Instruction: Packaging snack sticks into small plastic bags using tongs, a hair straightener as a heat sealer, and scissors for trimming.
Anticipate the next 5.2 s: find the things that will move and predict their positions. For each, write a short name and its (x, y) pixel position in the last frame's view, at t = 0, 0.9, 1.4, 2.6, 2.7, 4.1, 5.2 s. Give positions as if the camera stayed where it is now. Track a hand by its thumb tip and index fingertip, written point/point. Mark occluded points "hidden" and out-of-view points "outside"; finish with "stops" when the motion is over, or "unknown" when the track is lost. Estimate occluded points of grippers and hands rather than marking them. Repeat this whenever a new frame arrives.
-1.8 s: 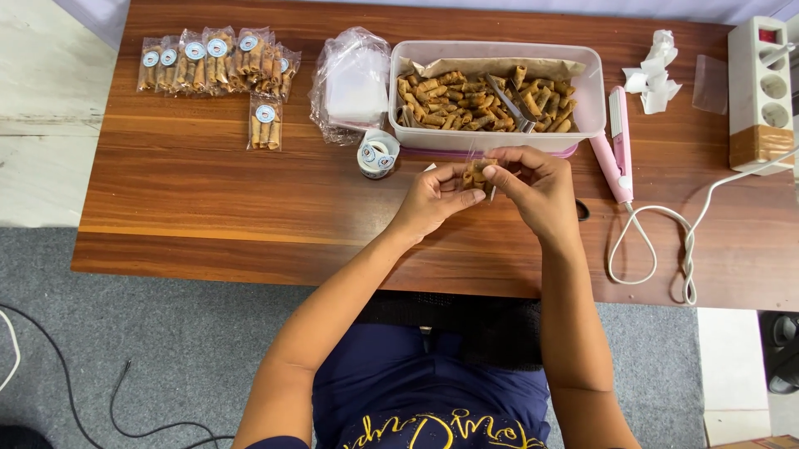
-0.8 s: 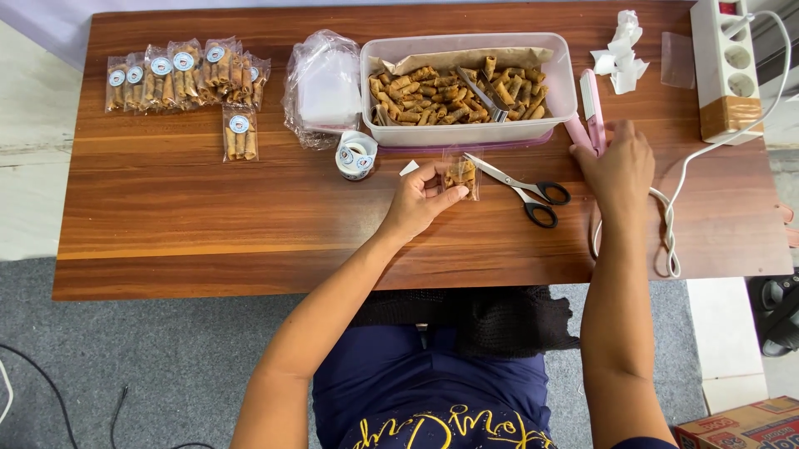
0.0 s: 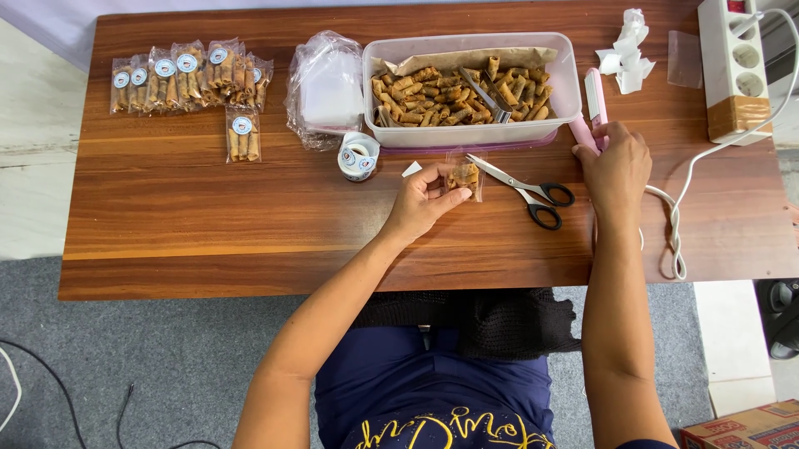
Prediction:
pink hair straightener: (592, 122) (592, 122) (595, 122) (529, 162) (525, 165) (515, 161) (528, 144)
right hand: (577, 149)/(596, 136) (574, 148)/(590, 130) (574, 152)/(618, 146) (560, 200)/(556, 161) (558, 200)/(553, 161) (555, 189)/(540, 153) (563, 182)/(554, 158)

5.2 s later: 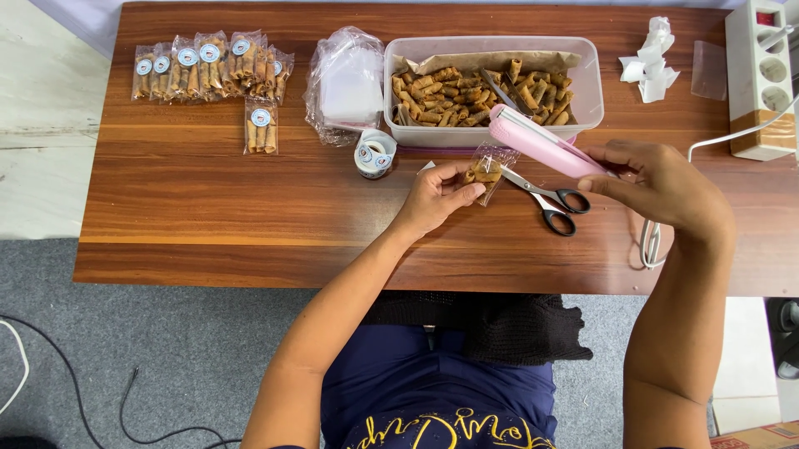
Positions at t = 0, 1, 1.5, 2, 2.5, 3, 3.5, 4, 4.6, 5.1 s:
small clear bag of snack sticks: (488, 172) (484, 178) (482, 177) (483, 178) (486, 175) (485, 171) (484, 169) (483, 170) (477, 176) (467, 193)
pink hair straightener: (549, 146) (529, 162) (527, 163) (528, 164) (542, 152) (672, 95) (616, 125) (614, 135) stops
left hand: (481, 189)/(486, 165) (481, 190)/(485, 166) (479, 187)/(482, 166) (480, 191)/(482, 168) (481, 190)/(483, 163) (480, 188)/(482, 164) (480, 188)/(481, 165) (480, 186)/(480, 163) (474, 177)/(471, 152) (459, 162)/(462, 158)
right hand: (582, 186)/(574, 161) (567, 186)/(551, 166) (566, 192)/(555, 159) (566, 189)/(558, 156) (577, 187)/(575, 150) (665, 148)/(692, 169) (606, 154)/(633, 165) (616, 126)/(644, 127) (473, 156)/(477, 151) (479, 162)/(477, 164)

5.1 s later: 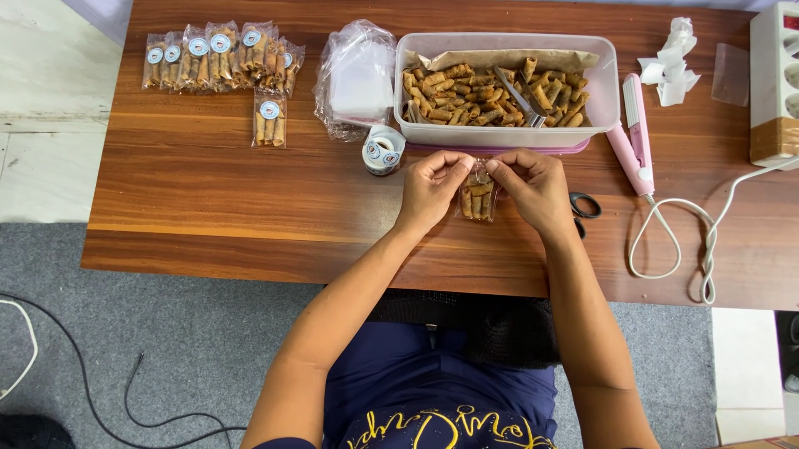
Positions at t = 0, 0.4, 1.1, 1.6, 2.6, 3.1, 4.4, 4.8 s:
black-handled scissors: (579, 208) (579, 208) (579, 208) (546, 195) (476, 166) (458, 133) (440, 147) (477, 133)
roll of round blue label stickers: (382, 151) (382, 151) (382, 151) (382, 151) (381, 152) (379, 146) (420, 164) (409, 152)
left hand: (470, 162)/(474, 157) (470, 173)/(468, 156) (469, 177)/(466, 158) (454, 169)/(469, 152) (369, 129)/(361, 134) (360, 124)/(362, 123) (426, 163)/(423, 133) (416, 149)/(425, 120)
right hand: (491, 162)/(488, 164) (487, 168)/(485, 162) (544, 180)/(547, 178) (575, 224)/(584, 222) (490, 205)/(488, 188) (455, 182)/(459, 160) (435, 157)/(448, 139) (464, 168)/(478, 153)

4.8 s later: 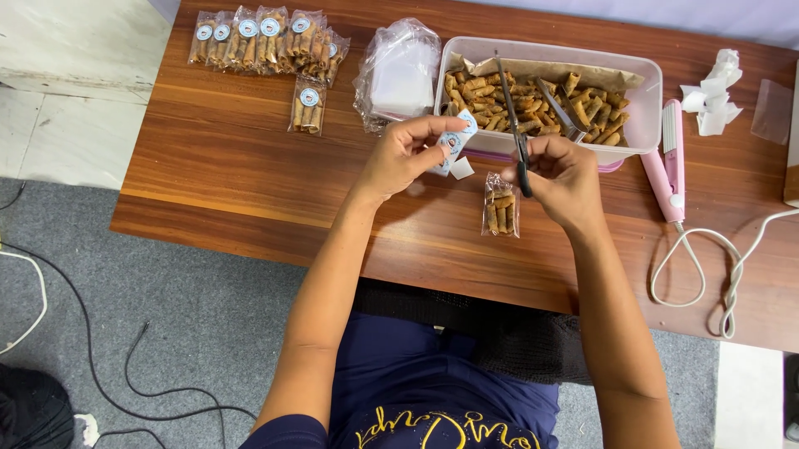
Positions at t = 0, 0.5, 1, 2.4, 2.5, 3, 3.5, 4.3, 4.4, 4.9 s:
black-handled scissors: (518, 140) (519, 176) (517, 186) (506, 185) stops
roll of round blue label stickers: (444, 152) (428, 145) (441, 154) (448, 163) stops
left hand: (453, 150)/(466, 122) (442, 132)/(443, 99) (451, 152)/(460, 118) (461, 163)/(470, 125) stops
right hand: (497, 174)/(513, 160) (521, 213)/(527, 205) (529, 219)/(533, 221) (513, 215)/(523, 216) stops

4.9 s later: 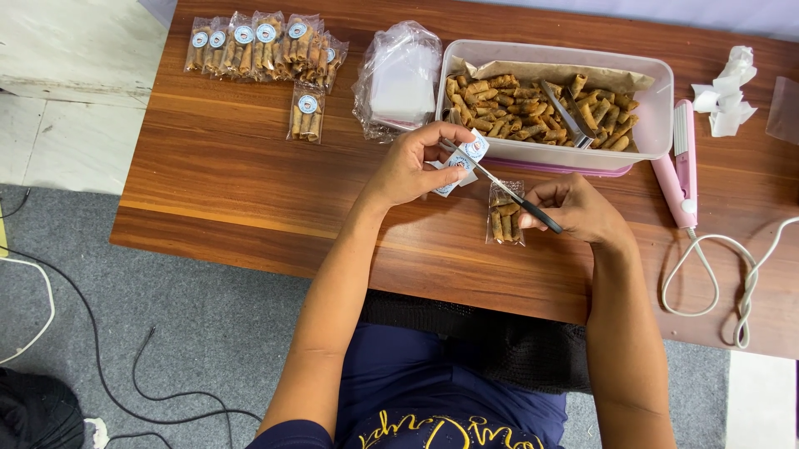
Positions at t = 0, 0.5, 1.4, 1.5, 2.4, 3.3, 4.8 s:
black-handled scissors: (507, 191) (505, 191) (501, 190) (501, 191) (502, 189) (518, 188) (594, 205)
single round blue label sticker: hidden hidden hidden hidden hidden (470, 140) (476, 168)
left hand: (464, 172)/(471, 135) (465, 171)/(470, 136) (467, 175)/(470, 138) (467, 175)/(469, 138) (466, 174)/(469, 135) (460, 168)/(463, 130) (460, 176)/(475, 168)
right hand: (516, 225)/(527, 224) (513, 228)/(522, 225) (506, 227)/(513, 222) (505, 226)/(514, 222) (506, 226)/(514, 222) (523, 227)/(532, 220) (646, 235)/(633, 234)

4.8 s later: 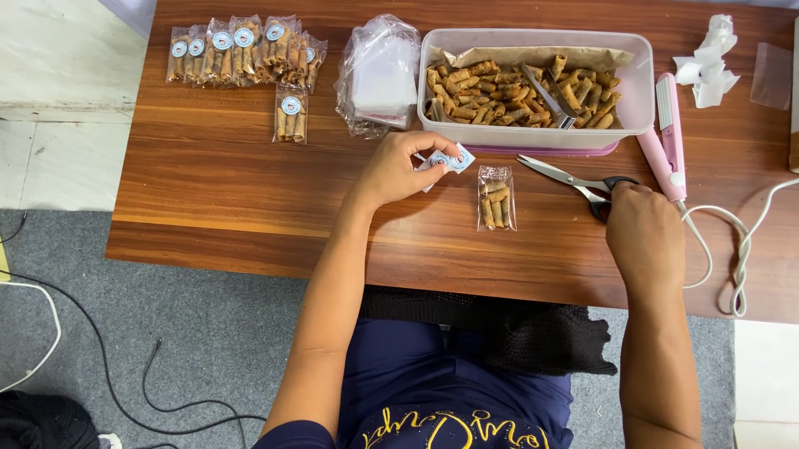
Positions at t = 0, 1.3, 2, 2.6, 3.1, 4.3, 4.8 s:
black-handled scissors: (578, 185) (570, 170) stops
roll of round blue label stickers: (432, 167) (412, 158) stops
single round blue label sticker: (461, 157) (457, 147) (466, 139) (463, 140) (460, 140) (455, 144) (451, 144)
left hand: (446, 166)/(460, 157) (450, 155)/(449, 130) (451, 149)/(453, 119) (448, 138)/(452, 123) (446, 137)/(450, 124) stops
right hand: (637, 211)/(624, 211) (504, 171)/(502, 155) (477, 137)/(483, 118) (464, 145)/(469, 135) (458, 146)/(468, 124) (459, 144)/(463, 146) (457, 150)/(463, 151)

